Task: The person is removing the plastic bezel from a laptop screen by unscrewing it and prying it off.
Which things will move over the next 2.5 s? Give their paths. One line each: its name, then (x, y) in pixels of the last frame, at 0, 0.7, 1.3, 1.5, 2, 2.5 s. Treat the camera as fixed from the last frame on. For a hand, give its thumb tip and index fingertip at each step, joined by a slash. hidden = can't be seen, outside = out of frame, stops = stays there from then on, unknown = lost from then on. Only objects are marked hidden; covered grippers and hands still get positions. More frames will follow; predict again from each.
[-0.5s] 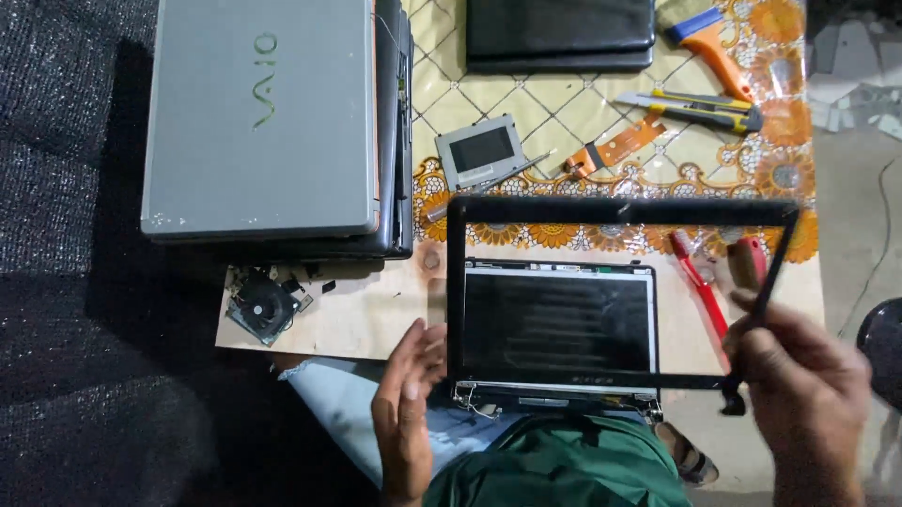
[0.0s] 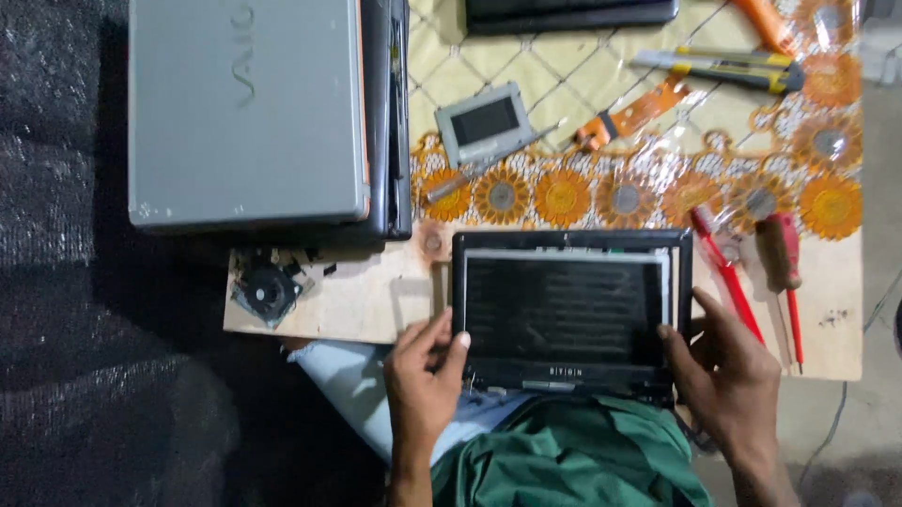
left hand: (464, 335)/(451, 310) (460, 341)/(451, 314) (460, 338)/(450, 313) (460, 335)/(452, 311) (461, 276)/(450, 248) (470, 249)/(466, 231)
right hand: (668, 334)/(692, 291) (656, 336)/(681, 297) (655, 344)/(677, 303) (654, 343)/(678, 302) (655, 334)/(679, 295) (660, 331)/(676, 292)

